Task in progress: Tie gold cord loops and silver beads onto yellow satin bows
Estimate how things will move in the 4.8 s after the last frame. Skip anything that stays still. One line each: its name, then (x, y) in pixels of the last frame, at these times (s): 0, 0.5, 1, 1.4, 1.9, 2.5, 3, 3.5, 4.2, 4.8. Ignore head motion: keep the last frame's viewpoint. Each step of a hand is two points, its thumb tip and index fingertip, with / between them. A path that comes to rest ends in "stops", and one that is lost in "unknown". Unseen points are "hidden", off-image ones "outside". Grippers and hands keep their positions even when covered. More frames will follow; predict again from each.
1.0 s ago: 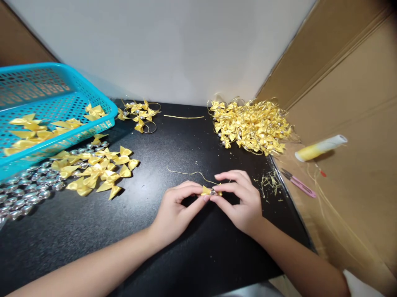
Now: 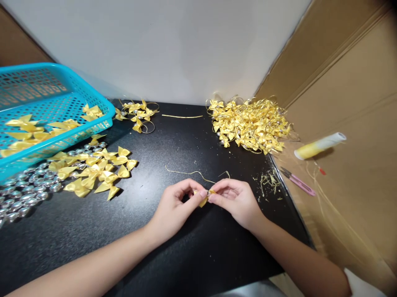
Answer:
yellow satin bow with silver bead and gold loop: (205, 197) (205, 199) (208, 198) (208, 201) (207, 199) (208, 199) (205, 192) (207, 192) (206, 189) (207, 192)
left hand: (207, 192)/(205, 199) (204, 191)/(209, 191) (203, 194)/(203, 194) (206, 196)/(203, 200) (206, 197)/(206, 198) (207, 197)/(206, 204) (203, 187)/(201, 203) (211, 197)/(211, 192) (203, 191)/(202, 187) (204, 195)/(203, 190)
right hand: (206, 201)/(212, 194) (207, 199)/(214, 193) (210, 194)/(217, 191) (207, 201)/(215, 195) (208, 200)/(217, 194) (211, 196)/(217, 190) (214, 191)/(217, 206) (214, 191)/(215, 205) (221, 186)/(215, 190) (213, 191)/(211, 187)

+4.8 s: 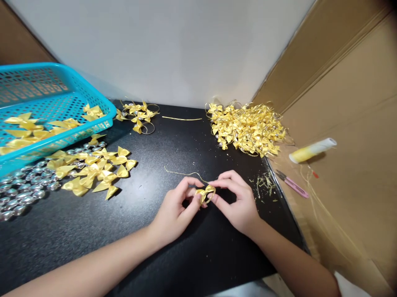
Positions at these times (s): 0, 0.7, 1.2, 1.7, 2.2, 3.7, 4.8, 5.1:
left hand: (202, 195)/(201, 190) (203, 194)/(201, 200) (201, 191)/(198, 200) (206, 202)/(201, 198) (199, 194)/(196, 198) (201, 198)/(200, 201) (200, 202)/(203, 198) (202, 203)/(204, 201)
right hand: (211, 192)/(209, 188) (212, 194)/(214, 200) (213, 194)/(215, 201) (214, 193)/(215, 200) (214, 198)/(215, 205) (213, 198)/(215, 205) (233, 184)/(232, 186) (286, 181)/(291, 179)

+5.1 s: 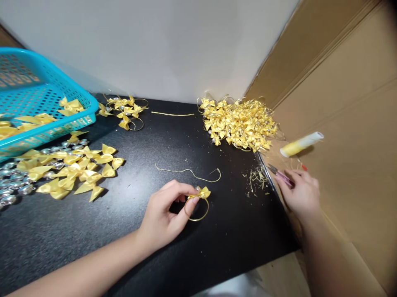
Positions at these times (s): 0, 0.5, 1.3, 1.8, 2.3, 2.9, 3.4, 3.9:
pink thread snips: (281, 176) (285, 174) (218, 206) (219, 206) (283, 179) (289, 184) stops
left hand: (195, 200)/(197, 198) (195, 200)/(198, 204) (194, 205)/(199, 207) (195, 203)/(198, 207) (193, 192)/(191, 196) (196, 194)/(194, 191) stops
right hand: (278, 175)/(282, 172) (281, 174)/(281, 174) (219, 210)/(213, 208) (222, 208)/(216, 207) (282, 179)/(282, 179) (201, 189)/(208, 203) (208, 184)/(211, 198) (201, 192)/(208, 203)

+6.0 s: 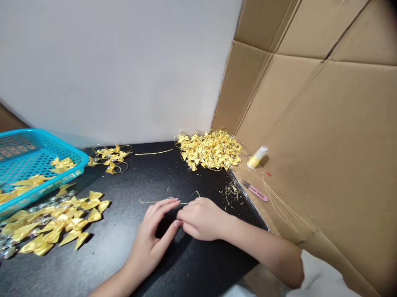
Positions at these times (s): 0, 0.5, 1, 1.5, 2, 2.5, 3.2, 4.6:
wavy length of gold cord: (181, 203) (181, 203) (181, 203) (181, 203) (169, 203) (174, 203) (165, 209) (177, 211)
left hand: (176, 222)/(180, 207) (183, 252)/(196, 225) (129, 198)/(136, 193) (162, 211)/(164, 194) (161, 203)/(162, 198) (173, 203)/(177, 200) (155, 194)/(161, 195) (169, 209)/(176, 212)
right hand: (182, 224)/(182, 225) (171, 252)/(167, 250) (178, 209)/(179, 200) (182, 205)/(181, 208) (176, 207)/(177, 207) (176, 204)/(177, 208) (174, 213)/(175, 216) (181, 204)/(181, 209)

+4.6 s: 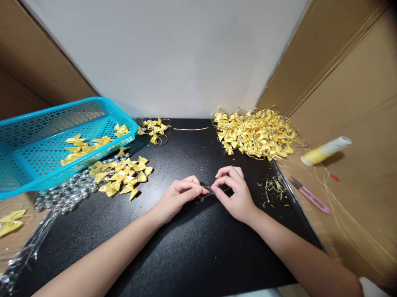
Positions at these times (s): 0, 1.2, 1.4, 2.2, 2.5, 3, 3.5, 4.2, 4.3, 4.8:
left hand: (203, 189)/(209, 193) (205, 190)/(205, 202) (203, 188)/(203, 198) (205, 193)/(203, 205) (206, 196)/(205, 207) (208, 194)/(206, 205) stops
right hand: (215, 186)/(214, 191) (207, 194)/(209, 197) (207, 193)/(209, 196) (211, 188)/(212, 193) (210, 189)/(211, 194) (210, 189)/(209, 194) (210, 190)/(207, 192) (216, 182)/(215, 187) (216, 181)/(216, 186) (207, 198)/(208, 185)

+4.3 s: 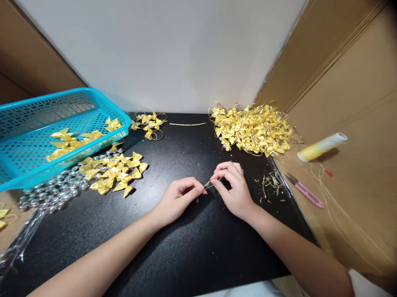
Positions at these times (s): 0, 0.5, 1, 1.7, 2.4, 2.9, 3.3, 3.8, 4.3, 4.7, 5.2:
wavy length of gold cord: (208, 185) (209, 186) (210, 186) (208, 189) (209, 189) (209, 188) (209, 187) (210, 188) (210, 188) (210, 193) (208, 188)
left hand: (204, 188)/(204, 199) (203, 188)/(202, 199) (205, 189)/(203, 201) (204, 190)/(205, 200) (204, 189)/(205, 198) (202, 188)/(205, 196) (203, 188)/(204, 197) (203, 188)/(205, 196) (203, 188)/(205, 196) (208, 197)/(209, 196) (206, 191)/(204, 197)
right hand: (214, 178)/(213, 182) (205, 195)/(205, 181) (204, 193)/(206, 187) (210, 191)/(208, 186) (213, 191)/(209, 188) (217, 189)/(211, 187) (208, 194)/(208, 184) (216, 190)/(212, 183) (218, 189)/(215, 182) (214, 193)/(210, 191) (213, 191)/(215, 195)

